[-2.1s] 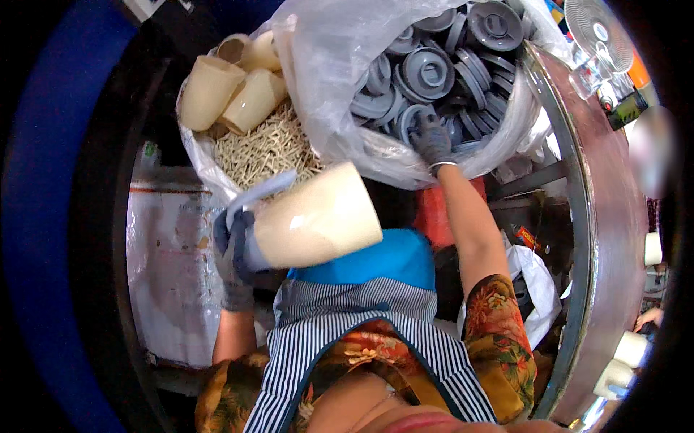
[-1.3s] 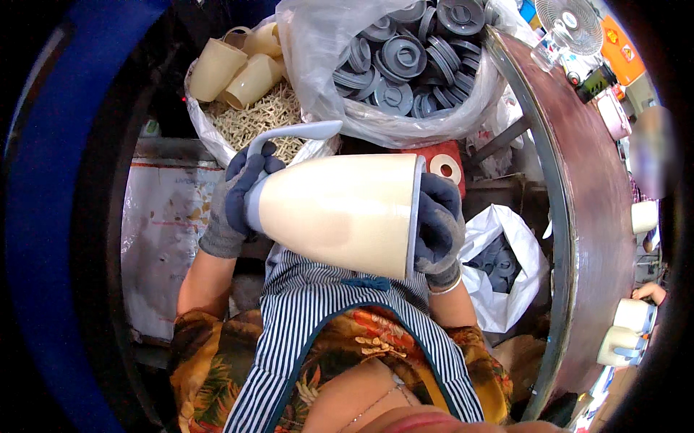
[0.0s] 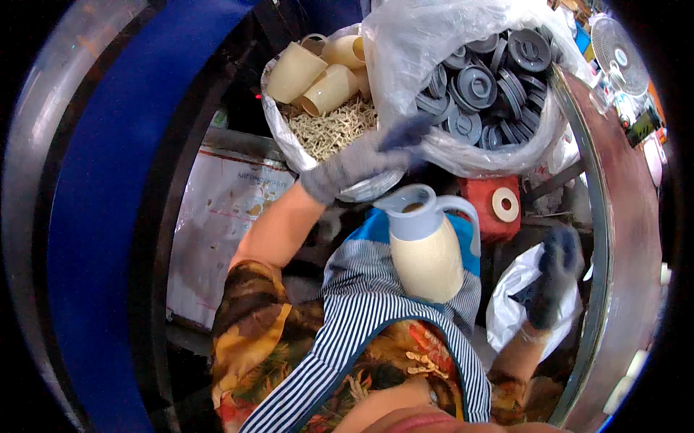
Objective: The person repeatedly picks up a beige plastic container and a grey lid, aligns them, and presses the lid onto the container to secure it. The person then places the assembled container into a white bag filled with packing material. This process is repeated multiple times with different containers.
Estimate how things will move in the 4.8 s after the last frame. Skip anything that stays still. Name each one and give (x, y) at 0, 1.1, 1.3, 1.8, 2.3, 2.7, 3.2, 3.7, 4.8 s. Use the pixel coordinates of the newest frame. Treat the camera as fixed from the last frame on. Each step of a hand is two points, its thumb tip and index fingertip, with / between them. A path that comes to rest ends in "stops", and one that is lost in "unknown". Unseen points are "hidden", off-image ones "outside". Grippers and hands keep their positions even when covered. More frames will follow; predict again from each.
beige plastic container shell: (294, 73) (361, 109) (432, 258) (391, 240) (431, 280) (417, 273) (414, 273) (421, 271) (422, 276)
grey spout top with handle: hidden hidden hidden hidden (490, 370) (493, 233) (469, 256) (487, 250) (464, 228)
left hand: (423, 159)/(428, 124) (331, 130)/(339, 111) (391, 297)/(414, 308) (402, 188)/(401, 179) (422, 291)/(457, 227) (421, 218)/(447, 227) (445, 247)/(466, 236) (442, 242)/(457, 234) (433, 244)/(443, 210)
right hand: (529, 242)/(535, 225) (636, 323)/(643, 315) (470, 353)/(473, 358) (404, 384)/(414, 377) (500, 374)/(517, 359) (506, 247)/(527, 223) (464, 289)/(488, 267) (518, 269)/(512, 257) (493, 241)/(488, 238)

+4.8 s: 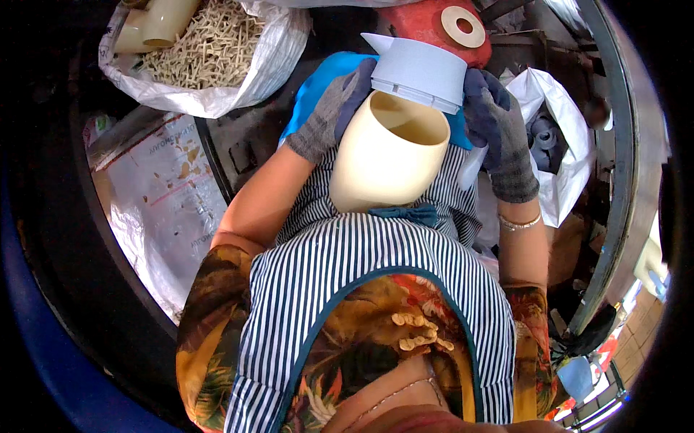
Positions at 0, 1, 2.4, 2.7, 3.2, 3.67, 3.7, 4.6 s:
grey spout top with handle: (419, 74) (416, 74) (408, 85) (402, 87) (401, 85) (401, 88) (401, 89) (453, 68)
left hand: (384, 109)/(376, 60) (413, 71)/(412, 70) (402, 107)/(402, 76) (406, 110)/(406, 76) (399, 103)/(402, 73) (403, 110)/(396, 80) (403, 111)/(396, 80) (385, 142)/(388, 66)
right hand: (471, 82)/(460, 78) (454, 86)/(451, 74) (436, 118)/(433, 57) (436, 122)/(425, 64) (436, 114)/(425, 60) (434, 132)/(424, 63) (433, 131)/(423, 62) (479, 90)/(471, 56)

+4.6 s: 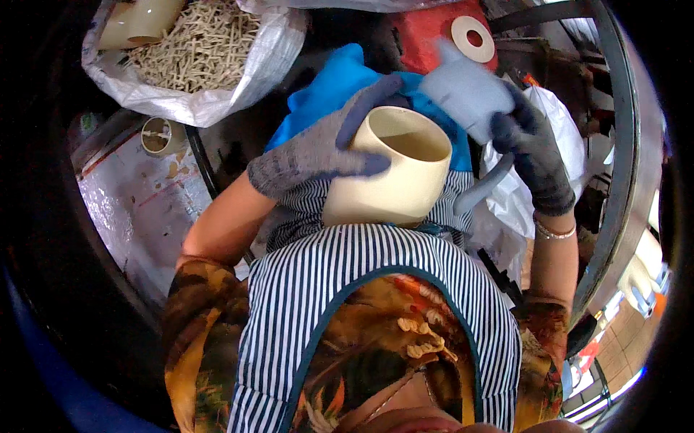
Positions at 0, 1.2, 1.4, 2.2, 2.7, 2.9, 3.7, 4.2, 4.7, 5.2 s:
beige plastic container shell: (388, 170) outside outside (82, 73) (191, 21) (211, 20) hidden hidden hidden outside
grey spout top with handle: (466, 95) (392, 85) (371, 138) (209, 136) hidden hidden hidden hidden hidden (377, 158)
beige plastic container shell: hidden outside outside outside outside outside hidden (84, 19) hidden (98, 3)
beige plastic container shell: (162, 135) (162, 135) (162, 135) (162, 135) (162, 135) (162, 135) hidden hidden hidden (161, 115)
right hand: (490, 120)/(482, 77) (422, 111)/(418, 80) (407, 174)/(390, 128) (107, 70)/(76, 27) (203, 22)/outside (223, 10)/outside unknown

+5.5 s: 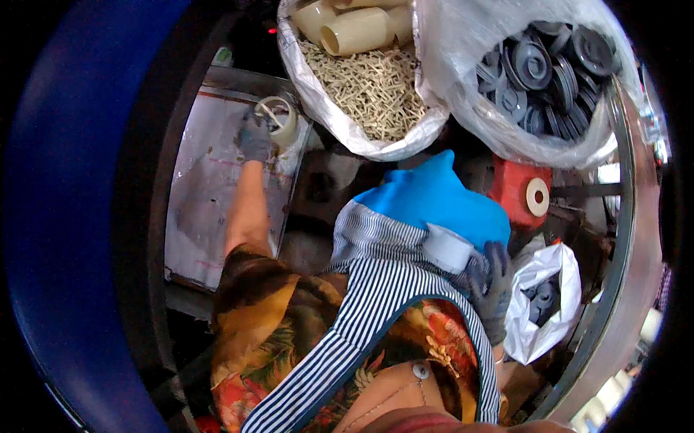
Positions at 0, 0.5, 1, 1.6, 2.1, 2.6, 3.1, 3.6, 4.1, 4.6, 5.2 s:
grey spout top with handle: (447, 249) (443, 250) (443, 250) (443, 250) (443, 250) (443, 250) (531, 257) (495, 216) (495, 214) (485, 220) (470, 216)
beige plastic container shell: (278, 121) (336, 138) (453, 233) (493, 189) (478, 194) (479, 205) (461, 286) (453, 266) stops
small beige plastic sprue stick: (272, 115) (376, 133) (428, 191) (446, 149) (460, 114) hidden hidden hidden hidden hidden hidden
left hand: (264, 117)/(250, 106) (318, 135)/(298, 124) (394, 195)/(401, 162) (482, 225)/(490, 198) (475, 127)/(472, 109) (440, 132)/(436, 111) (475, 227)/(490, 219) (456, 182)/(473, 199) (467, 192)/(477, 203) (487, 214)/(483, 211) (469, 210)/(468, 208)
right hand: (475, 270)/(493, 245) (433, 232)/(446, 194) (433, 267)/(494, 170) (468, 225)/(515, 176) (465, 222)/(499, 172) (495, 245)/(509, 218) (550, 276)/(548, 261) (520, 227)/(512, 227) (521, 228)/(514, 221) (505, 237)/(508, 220) (490, 229)/(496, 217)

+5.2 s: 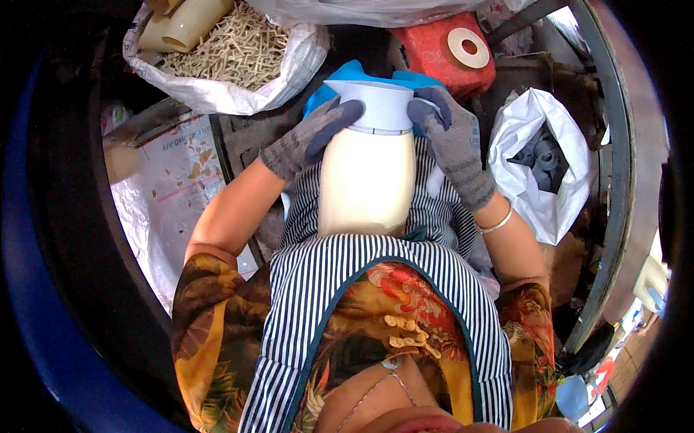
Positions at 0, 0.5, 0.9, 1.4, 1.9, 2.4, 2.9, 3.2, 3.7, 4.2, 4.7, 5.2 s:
grey spout top with handle: (376, 107) (340, 101) outside (486, 24) (403, 17) (306, 30) (497, 25) (506, 7) (491, 18) (217, 141) (241, 113) (244, 159)
beige plastic container shell: (367, 182) (359, 169) (449, 48) (460, 68) (449, 46) (383, 20) (467, 56) (476, 36) (474, 58) (281, 94) (309, 72) (309, 111)
cream ring-shaped disc: (468, 48) (467, 42) (501, 71) hidden (519, 77) (539, 64) (571, 45) (544, 4) (513, 85) (459, 50) stops
round grey lid: hidden hidden hidden hidden hidden hidden hidden hidden hidden hidden outside (423, 81)
left hand: (360, 101)/(379, 100) (319, 109)/(336, 94) (432, 15)/outside (481, 60)/outside (516, 44)/(504, 22) outside outside outside (514, 15)/outside (190, 111)/(186, 100) (223, 88)/(215, 75) (217, 133)/(215, 115)
right hand: (415, 111)/(418, 93) (459, 53)/(475, 38) (507, 63)/(513, 57) unknown

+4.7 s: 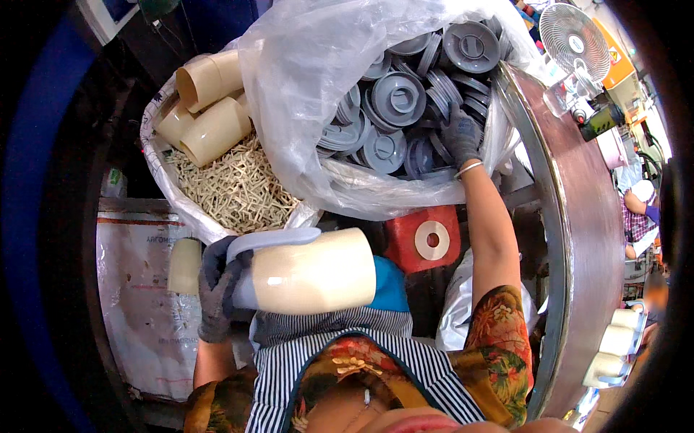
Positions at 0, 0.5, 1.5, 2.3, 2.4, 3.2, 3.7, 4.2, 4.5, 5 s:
grey spout top with handle: (245, 278) (240, 320) (248, 344) (260, 365) (255, 368) (225, 349) (261, 356) (366, 353) hidden hidden
beige plastic container shell: (313, 272) (304, 296) (335, 357) (353, 364) (348, 378) (314, 321) (353, 356) (393, 380) (595, 305) hidden
round grey lid: (447, 144) (397, 275) (411, 364) (426, 357) (419, 375) (387, 311) (429, 349) hidden hidden hidden
beige plastic container shell: (184, 266) (184, 266) (184, 266) (184, 266) (184, 266) (184, 266) (184, 266) (184, 266) (188, 268) (248, 288)
left hand: (239, 265)/(231, 242) (226, 296)/(223, 276) (242, 305)/(260, 288) (253, 326)/(263, 304) (250, 327)/(261, 306) (207, 308)/(213, 283) (249, 322)/(256, 298) (365, 371)/(367, 317) (180, 279)/(178, 282) (227, 333)/(228, 308)
right hand: (441, 124)/(451, 107) (397, 296)/(405, 271) (399, 373)/(410, 354) (405, 366)/(416, 342) (399, 387)/(414, 362) (491, 357)/(490, 291) (434, 354)/(427, 301) (423, 328)/(433, 293) (525, 304)/(550, 285) (403, 354)/(457, 302)

